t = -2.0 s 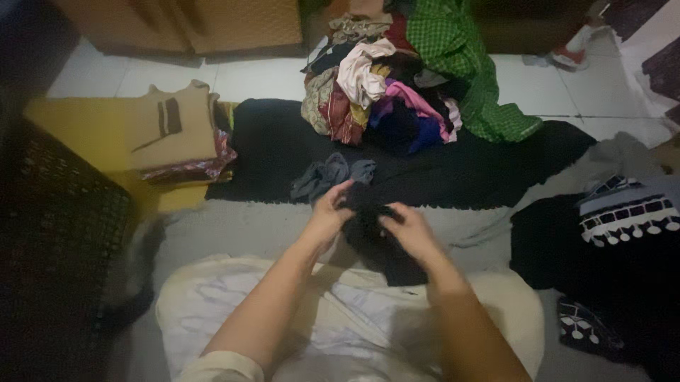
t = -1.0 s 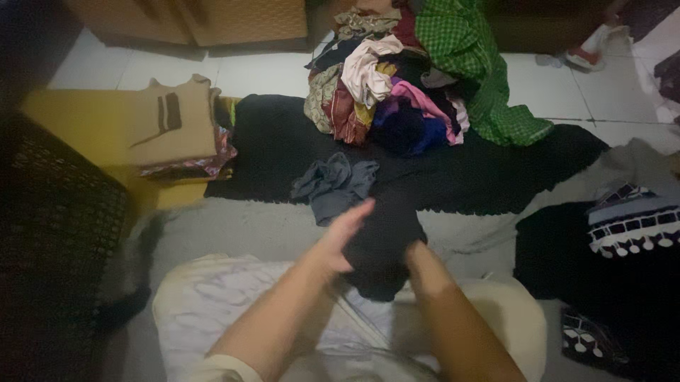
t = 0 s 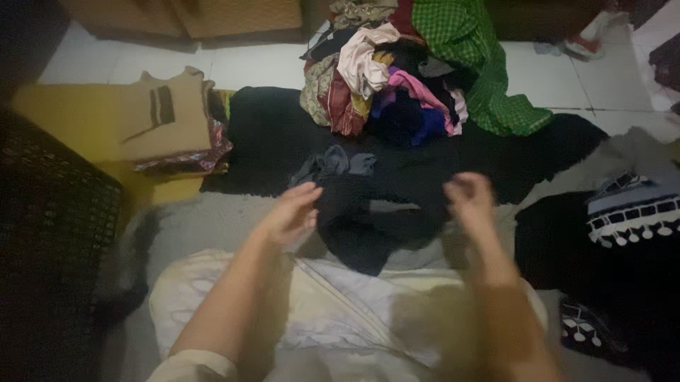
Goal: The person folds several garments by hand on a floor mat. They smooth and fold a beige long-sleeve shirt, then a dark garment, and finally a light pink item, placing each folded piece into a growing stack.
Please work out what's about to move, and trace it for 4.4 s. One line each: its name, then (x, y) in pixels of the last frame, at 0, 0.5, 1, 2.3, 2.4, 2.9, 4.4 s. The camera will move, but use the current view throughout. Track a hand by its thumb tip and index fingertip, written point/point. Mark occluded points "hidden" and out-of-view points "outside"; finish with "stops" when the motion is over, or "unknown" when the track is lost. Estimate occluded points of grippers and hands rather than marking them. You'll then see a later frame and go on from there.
black garment: (376, 226) (384, 213) (413, 222) (367, 228) (372, 224) (357, 156) (357, 233)
left hand: (320, 190)/(322, 185) (368, 216)/(367, 206) (378, 241)/(376, 225) (276, 216)/(272, 210) (270, 215)/(260, 212) (243, 167)/(244, 155) (286, 251)/(303, 230)
right hand: (448, 186)/(456, 177) (405, 194)/(419, 178) (431, 169)/(431, 147) (465, 189)/(474, 202) (474, 181)/(483, 194) (460, 191)/(484, 176) (399, 237)/(410, 231)

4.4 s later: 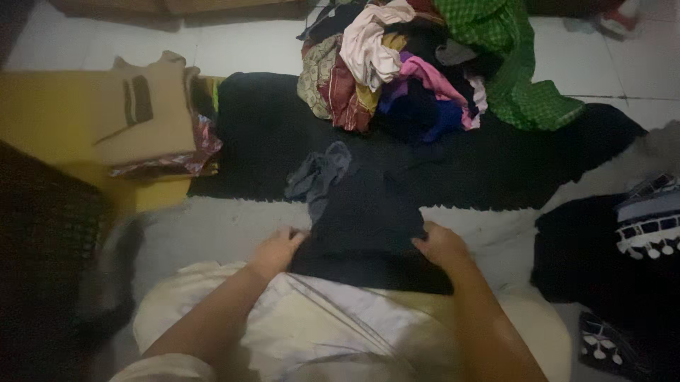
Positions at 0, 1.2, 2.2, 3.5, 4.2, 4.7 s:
black garment: (367, 239) (356, 231) (346, 228) (354, 221) (352, 220) (356, 226)
grey underwear: (318, 174) (328, 160) (290, 116) (255, 103) stops
left hand: (290, 260)/(307, 235) (306, 168)/(305, 160) (289, 141)/(279, 133) (347, 193)/(338, 167) (283, 261)/(295, 243) (285, 258)/(285, 244)
right hand: (413, 243)/(424, 235) (404, 204)/(421, 193) (402, 175)/(401, 175) (370, 190)/(382, 166) (413, 240)/(402, 225) (425, 248)/(419, 238)

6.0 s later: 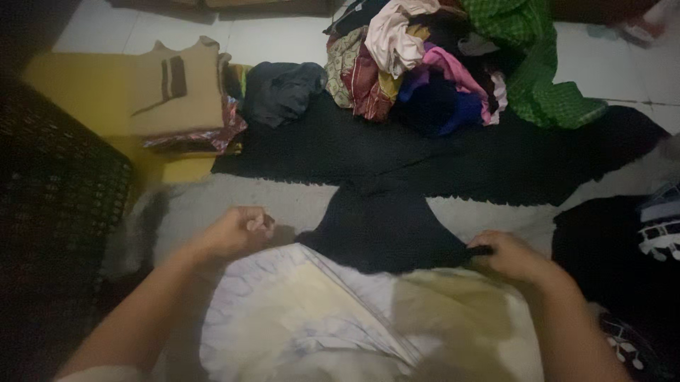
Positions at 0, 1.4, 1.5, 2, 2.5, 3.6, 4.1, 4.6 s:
black garment: (380, 233) (375, 199) (370, 203) (390, 207) (378, 204) (374, 209) (378, 213) (272, 189)
left hand: (277, 233)/(278, 233) (361, 210)/(356, 183) (358, 209)/(350, 180) (378, 231)/(371, 187) (372, 228)/(369, 193) (366, 209)/(355, 191) (353, 206)/(344, 185) (240, 183)/(235, 163)
right hand: (474, 261)/(467, 247) (362, 214)/(371, 187) (371, 210)/(383, 183) (420, 206)/(440, 180) (382, 231)/(389, 194) (373, 215)/(390, 190) (406, 204)/(428, 195) (302, 184)/(322, 170)

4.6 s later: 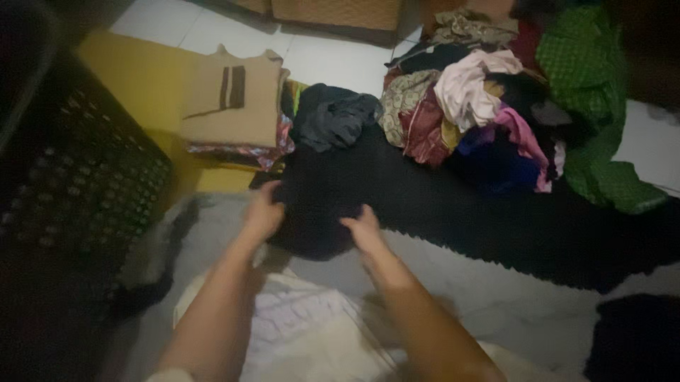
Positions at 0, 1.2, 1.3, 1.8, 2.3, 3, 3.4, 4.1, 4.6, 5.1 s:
black garment: (313, 218) (246, 204) stops
grey underwear: (334, 118) (391, 184) (416, 220) (435, 241) (463, 256) (463, 229) (435, 261) (433, 272) (470, 291) (527, 260)
left hand: (281, 204)/(279, 182) (322, 209)/(323, 192) (329, 217)/(330, 200) (422, 241)/(443, 223) (425, 227)/(427, 208) (376, 228)/(384, 220) (370, 260)/(374, 246) (465, 324)/(460, 318) (473, 273)/(465, 256) (421, 257)/(405, 242)
right hand: (345, 219)/(365, 205) (448, 211)/(440, 205) (483, 268)/(468, 257) (452, 286)/(463, 270) (483, 264)/(493, 256) (522, 278)/(523, 256) (476, 299)/(478, 281) (492, 264)/(467, 261) (489, 286)/(477, 261) (674, 221)/(657, 210)

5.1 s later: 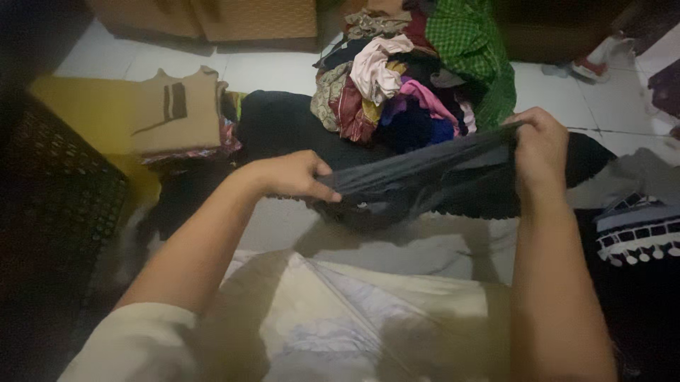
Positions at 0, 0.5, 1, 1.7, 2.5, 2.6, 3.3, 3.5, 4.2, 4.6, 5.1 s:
grey underwear: (414, 183) (374, 200) (404, 193) (374, 193) (375, 214) (373, 215) (369, 214) (372, 198) (380, 158) (375, 236) (371, 214)
left hand: (335, 199)/(327, 194) (384, 180)/(383, 167) (360, 183)/(355, 192) (328, 187)/(328, 164) (311, 174)/(301, 172) (305, 174)/(295, 173) (241, 202)/(225, 194) (242, 177)/(239, 174) (231, 152)/(236, 141) (250, 247)/(252, 236) (284, 194)/(285, 166)
right hand: (519, 133)/(507, 127) (414, 190)/(400, 150) (467, 133)/(473, 130) (418, 162)/(412, 160) (442, 229)/(450, 231) (449, 229)/(451, 232) (496, 222)/(499, 229) (488, 227)/(493, 224) (517, 189)/(526, 176) (489, 273)/(494, 261) (452, 212)/(460, 195)

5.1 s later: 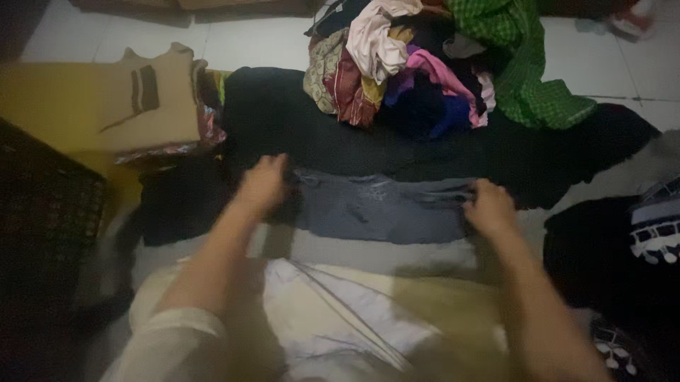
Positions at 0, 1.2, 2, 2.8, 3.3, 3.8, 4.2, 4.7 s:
grey underwear: (377, 208) (369, 206) (403, 201) (372, 203) (370, 222) (378, 244) (374, 240) (252, 203)
left hand: (281, 189)/(281, 157) (374, 212)/(373, 181) (372, 231)/(367, 209) (358, 211)/(346, 198) (357, 199)/(364, 203) (377, 216)/(380, 211) (364, 213)/(364, 204) (218, 187)/(220, 179)
right hand: (467, 205)/(476, 185) (371, 226)/(379, 214) (445, 216)/(440, 219) (384, 206)/(390, 206) (384, 222)/(384, 203) (381, 241)/(374, 219) (378, 226)/(386, 205) (270, 197)/(270, 182)

